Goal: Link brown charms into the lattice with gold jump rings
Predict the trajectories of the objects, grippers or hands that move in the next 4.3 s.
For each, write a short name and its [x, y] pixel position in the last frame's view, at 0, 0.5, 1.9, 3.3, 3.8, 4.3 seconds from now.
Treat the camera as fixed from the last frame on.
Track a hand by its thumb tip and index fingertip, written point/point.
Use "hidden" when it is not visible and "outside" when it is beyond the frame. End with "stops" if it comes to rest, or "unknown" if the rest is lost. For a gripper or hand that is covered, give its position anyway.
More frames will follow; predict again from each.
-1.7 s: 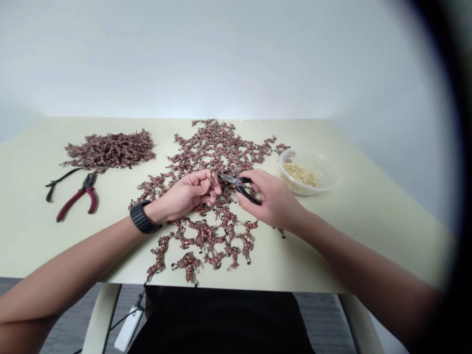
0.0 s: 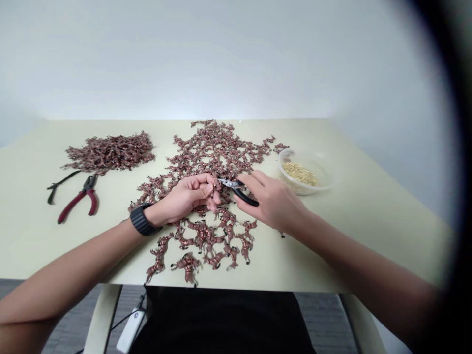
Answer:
black-handled pliers: [237, 188] [242, 202] [241, 188] [240, 190] [245, 195] [247, 191]
brown charm: [215, 189] [213, 203] [215, 190] [219, 189] stops
left hand: [215, 188]/[215, 190] [213, 196]/[214, 208] [216, 189]/[213, 196] [224, 189]/[223, 196] [221, 199]/[224, 201] [219, 194]/[226, 193]
right hand: [238, 197]/[238, 182] [244, 213]/[242, 209] [245, 197]/[242, 181] [244, 199]/[243, 185] [247, 205]/[243, 193] [250, 202]/[250, 200]

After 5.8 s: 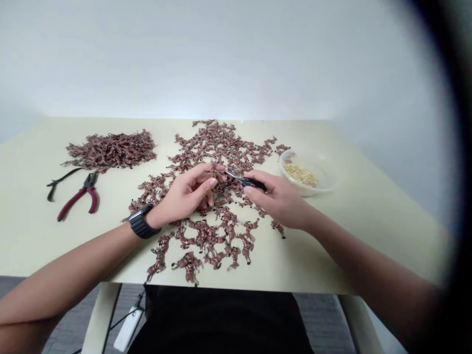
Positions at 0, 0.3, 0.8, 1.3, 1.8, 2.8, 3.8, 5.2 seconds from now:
black-handled pliers: [246, 182] [241, 185] [236, 186] [245, 186] [246, 184] [255, 178] stops
brown charm: [218, 175] [219, 181] [218, 182] [176, 139] hidden hidden hidden hidden
brown charm: hidden hidden hidden hidden hidden [191, 161] [228, 191] [225, 202]
left hand: [217, 183]/[224, 167] [221, 187]/[230, 172] [220, 189]/[228, 174] [177, 149]/[177, 143] [205, 179]/[210, 163] [193, 161]/[198, 158] [231, 199]/[238, 199] [230, 208]/[231, 205]
right hand: [244, 190]/[244, 193] [241, 196]/[238, 190] [239, 191]/[241, 202] [240, 193]/[242, 187] [240, 191]/[241, 175] [290, 170]/[287, 173] [238, 195]/[241, 201] [239, 199]/[239, 202]

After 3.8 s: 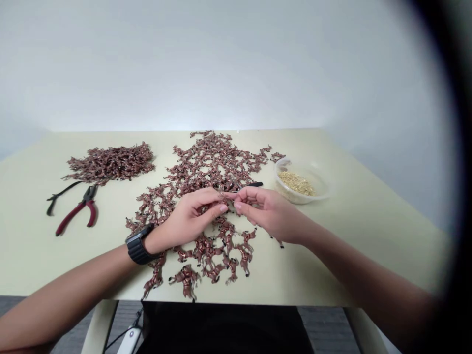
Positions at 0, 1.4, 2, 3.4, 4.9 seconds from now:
brown charm: [224, 202] [221, 214] [221, 214] [215, 194] [217, 200]
left hand: [227, 210]/[235, 210] [226, 219]/[227, 216] [227, 218]/[227, 217] [217, 193]/[216, 198] [220, 200]/[222, 200]
right hand: [235, 205]/[238, 211] [235, 210]/[234, 213] [235, 209]/[234, 213] [287, 160]/[277, 159] [288, 177]/[284, 170]

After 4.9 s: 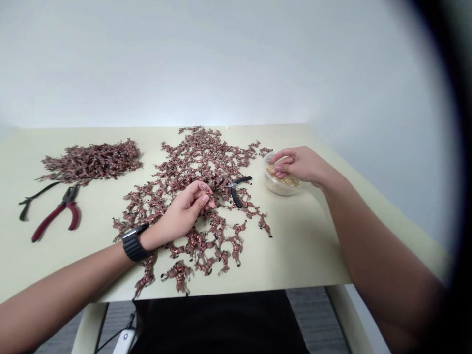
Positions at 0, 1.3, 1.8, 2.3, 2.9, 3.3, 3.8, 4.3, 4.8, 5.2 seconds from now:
brown charm: [207, 196] [214, 202] [214, 202] [214, 202] [217, 203] stops
left hand: [210, 195]/[212, 195] [224, 205]/[221, 209] [224, 208]/[216, 210] [222, 207]/[215, 211] [222, 213]/[221, 204] [222, 212]/[219, 206] [221, 213]/[219, 205] [223, 216]/[222, 209] [223, 213]/[221, 206] [222, 211]/[221, 206]
right hand: [275, 171]/[272, 165] [230, 202]/[228, 207] [225, 199]/[226, 201] [221, 204]/[222, 207] [222, 202]/[224, 206] [223, 202]/[224, 206] [223, 204]/[226, 209] [224, 203]/[227, 210] [226, 200]/[229, 205] [226, 203]/[229, 207]

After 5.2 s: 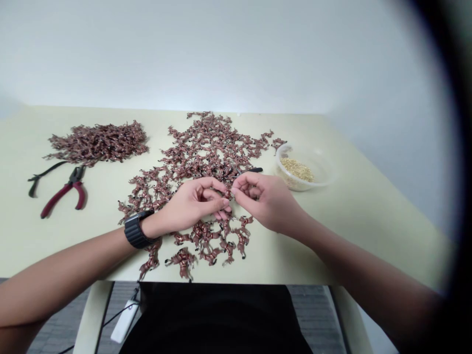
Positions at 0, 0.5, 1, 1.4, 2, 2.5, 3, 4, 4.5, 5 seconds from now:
black-handled pliers: [251, 170] [251, 170] [251, 170] [251, 170] [251, 170] [251, 170] [251, 170] [251, 170] [244, 182] [245, 183]
brown charm: [227, 196] [226, 198] [226, 197] [227, 198] [225, 194] [225, 194] [226, 196] [224, 195] [218, 181] [223, 186]
left hand: [230, 202]/[228, 197] [231, 209]/[229, 201] [230, 206]/[229, 200] [231, 206]/[231, 200] [227, 205]/[227, 195] [231, 203]/[228, 198] [229, 203]/[229, 200] [224, 206]/[228, 195] [222, 187]/[218, 183] [224, 190]/[223, 187]
right hand: [235, 193]/[237, 198] [236, 197]/[235, 201] [230, 193]/[232, 197] [235, 197]/[233, 200] [226, 192]/[232, 197] [230, 190]/[233, 195] [228, 194]/[232, 195] [228, 193]/[239, 204] [244, 181]/[253, 188] [237, 188]/[235, 184]

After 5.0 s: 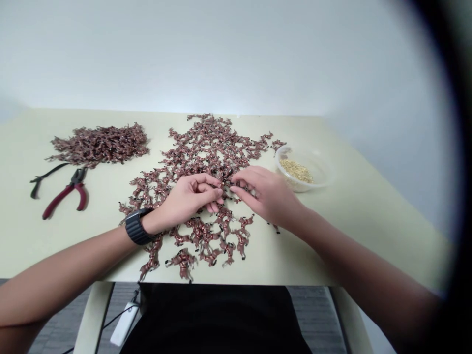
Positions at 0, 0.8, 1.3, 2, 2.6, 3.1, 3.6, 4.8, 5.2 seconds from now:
black-handled pliers: [244, 184] [244, 184] [243, 181] [239, 169] [231, 177] [231, 183] [228, 190] [229, 193] [242, 176]
brown charm: [222, 187] [224, 194] [217, 183] [222, 185] [225, 190] [226, 189] [226, 189] [227, 192] [213, 179]
left hand: [224, 191]/[222, 188] [227, 203]/[226, 194] [221, 192]/[219, 181] [225, 194]/[227, 183] [229, 198]/[229, 195] [229, 198]/[230, 193] [229, 196]/[232, 189] [231, 198]/[235, 191] [215, 183]/[215, 175]
right hand: [236, 189]/[234, 185] [228, 189]/[233, 197] [238, 185]/[251, 192] [256, 162]/[255, 178] [228, 214]/[230, 170] [229, 203]/[228, 178] [235, 187]/[232, 182] [228, 202]/[227, 196] [240, 184]/[240, 173]

